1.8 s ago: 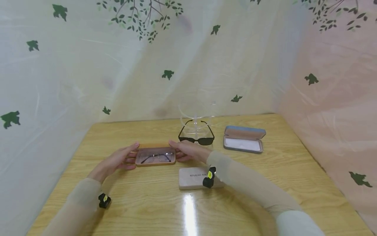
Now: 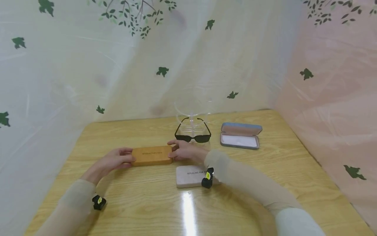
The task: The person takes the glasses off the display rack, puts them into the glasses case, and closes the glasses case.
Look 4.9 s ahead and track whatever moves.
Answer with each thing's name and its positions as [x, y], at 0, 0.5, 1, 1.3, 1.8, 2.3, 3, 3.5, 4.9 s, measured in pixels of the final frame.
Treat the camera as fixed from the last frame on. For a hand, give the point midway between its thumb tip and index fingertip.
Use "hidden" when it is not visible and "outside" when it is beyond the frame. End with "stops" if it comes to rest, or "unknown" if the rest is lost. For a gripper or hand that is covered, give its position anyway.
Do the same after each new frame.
black sunglasses: [193, 137] [193, 137] [193, 137] [193, 137] [193, 137] [193, 137] [193, 137] [193, 137] [197, 145]
left hand: [135, 153] [136, 154] [148, 139] [164, 132] [177, 129] [179, 131] [179, 132] [180, 132] [182, 140]
right hand: [167, 149] [168, 151] [180, 152] [198, 136] [213, 131] [210, 132] [209, 132] [209, 132] [216, 137]

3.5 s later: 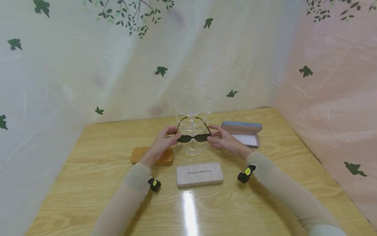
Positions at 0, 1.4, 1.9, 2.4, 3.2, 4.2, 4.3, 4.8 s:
black sunglasses: [193, 137] [197, 145] [198, 155] stops
left hand: [180, 132] [181, 140] [180, 148] [178, 152] [178, 152] [181, 151] stops
right hand: [209, 132] [216, 136] [217, 146] stops

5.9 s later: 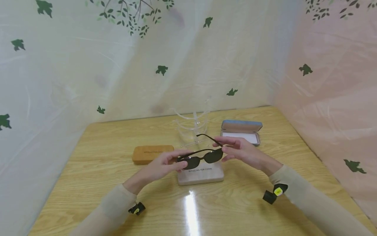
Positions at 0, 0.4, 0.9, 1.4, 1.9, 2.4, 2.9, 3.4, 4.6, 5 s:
black sunglasses: [201, 159] [203, 160] [210, 159] [212, 160] [210, 159] [213, 158] [223, 146] [238, 135] stops
left hand: [191, 158] [193, 159] [198, 159] [200, 158] [196, 157] [198, 158] [209, 144] [224, 130] [228, 129] [227, 132]
right hand: [219, 144] [221, 145] [222, 146] [223, 150] [221, 153] [224, 153] [234, 142] [256, 135] stops

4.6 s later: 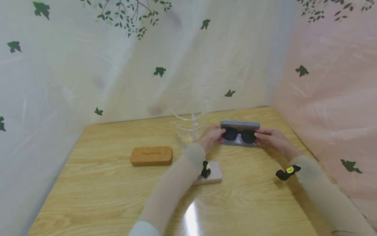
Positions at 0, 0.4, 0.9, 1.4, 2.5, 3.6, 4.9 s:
right hand: [256, 134] [254, 134] [254, 133] [258, 128] [254, 125] [255, 125] [255, 129]

